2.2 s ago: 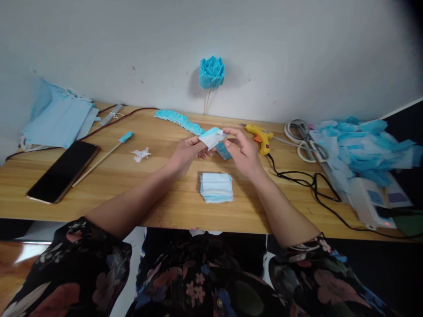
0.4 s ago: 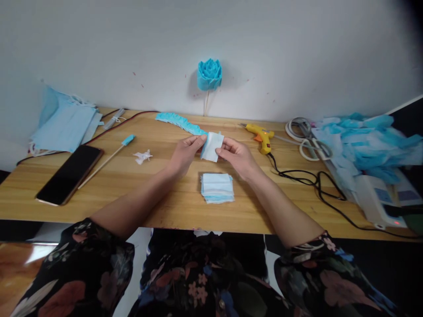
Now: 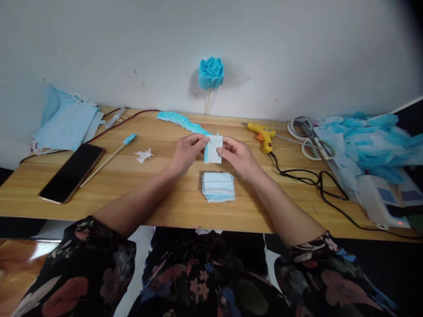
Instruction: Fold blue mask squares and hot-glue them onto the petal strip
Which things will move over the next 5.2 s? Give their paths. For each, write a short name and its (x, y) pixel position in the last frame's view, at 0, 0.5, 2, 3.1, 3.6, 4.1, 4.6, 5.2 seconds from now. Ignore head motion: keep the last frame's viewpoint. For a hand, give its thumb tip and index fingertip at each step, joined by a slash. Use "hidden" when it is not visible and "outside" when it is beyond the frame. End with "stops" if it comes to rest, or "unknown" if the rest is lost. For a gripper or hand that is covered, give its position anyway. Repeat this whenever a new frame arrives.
left hand: (212, 137)/(208, 145) (212, 136)/(210, 145) (219, 150)/(216, 156) (219, 145)/(217, 146) (215, 140)/(213, 144) (217, 142)/(214, 147) (218, 141)/(214, 147) (219, 144)/(214, 152)
right hand: (216, 149)/(211, 143) (210, 154)/(210, 134) (220, 146)/(218, 146) (223, 145)/(218, 147) (230, 133)/(219, 136) (217, 145)/(222, 148) (219, 145)/(225, 150) (219, 144)/(227, 152)

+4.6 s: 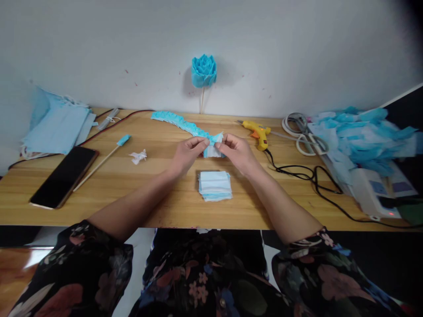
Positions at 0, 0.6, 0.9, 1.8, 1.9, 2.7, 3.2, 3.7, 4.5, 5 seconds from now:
blue and white mask square: (213, 145) (214, 147) (213, 146) (213, 149) (210, 146) (208, 138) (210, 138) (211, 140) (213, 141) (214, 142)
right hand: (214, 144)/(221, 148) (214, 143)/(223, 150) (217, 139)/(219, 149) (215, 143)/(219, 151) (220, 140)/(216, 138) (211, 146)/(210, 147) (212, 144)/(215, 145) (212, 144)/(211, 134) (214, 141)/(217, 148) (213, 141)/(216, 147)

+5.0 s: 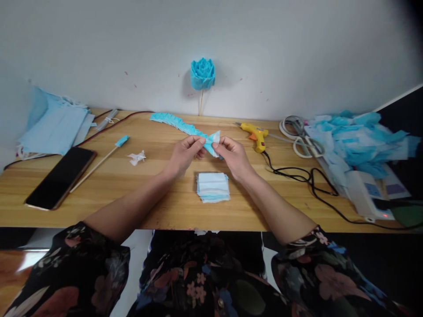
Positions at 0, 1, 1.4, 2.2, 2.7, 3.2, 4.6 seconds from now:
blue and white mask square: (212, 144) (212, 149) (207, 143) (200, 134) stops
yellow hot glue gun: (256, 134) (256, 134) (255, 133) (271, 102) (246, 123) (237, 128) (234, 131)
left hand: (209, 138)/(206, 147) (212, 146)/(205, 151) (204, 141)/(199, 148) (199, 134)/(192, 141) stops
right hand: (212, 143)/(214, 149) (224, 133)/(221, 141) (263, 134)/(266, 143) (264, 119)/(266, 116) (233, 136)/(229, 136) (232, 137)/(226, 145) (227, 141)/(231, 148)

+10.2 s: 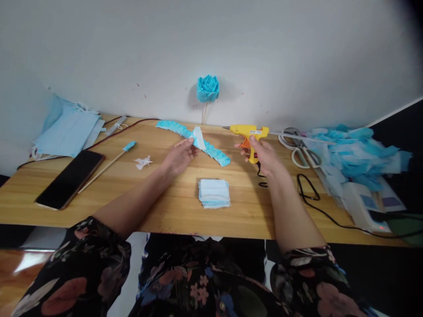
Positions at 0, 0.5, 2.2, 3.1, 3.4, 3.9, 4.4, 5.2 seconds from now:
blue and white mask square: (198, 138) (201, 140) (200, 139) (198, 141) (199, 142) (205, 146) (207, 151) (210, 152)
yellow hot glue gun: (250, 134) (246, 136) hidden (252, 142) stops
left hand: (196, 137)/(193, 142) (198, 139)/(193, 144) (196, 139)/(193, 143) (196, 140)/(194, 143) (196, 141)/(195, 144) (203, 144)/(198, 150) (207, 148)/(202, 153) (209, 147)/(204, 154)

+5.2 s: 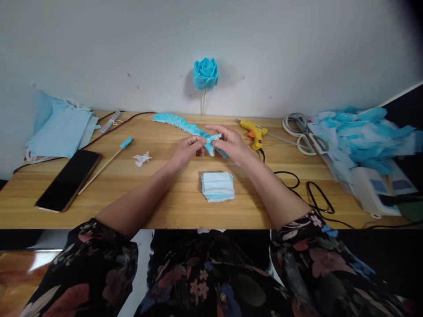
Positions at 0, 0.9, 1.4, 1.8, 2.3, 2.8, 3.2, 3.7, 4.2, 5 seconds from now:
blue and white mask square: (211, 144) (211, 144) (209, 142) (208, 139) (211, 138) (208, 137) stops
right hand: (210, 142)/(203, 129) (212, 143)/(205, 129) (215, 138)/(208, 129) (208, 144)/(204, 131) (211, 145)/(206, 131) (215, 135)/(211, 127) (209, 144)/(206, 131) (213, 136)/(208, 126) (208, 145)/(205, 128) (206, 144)/(205, 130)

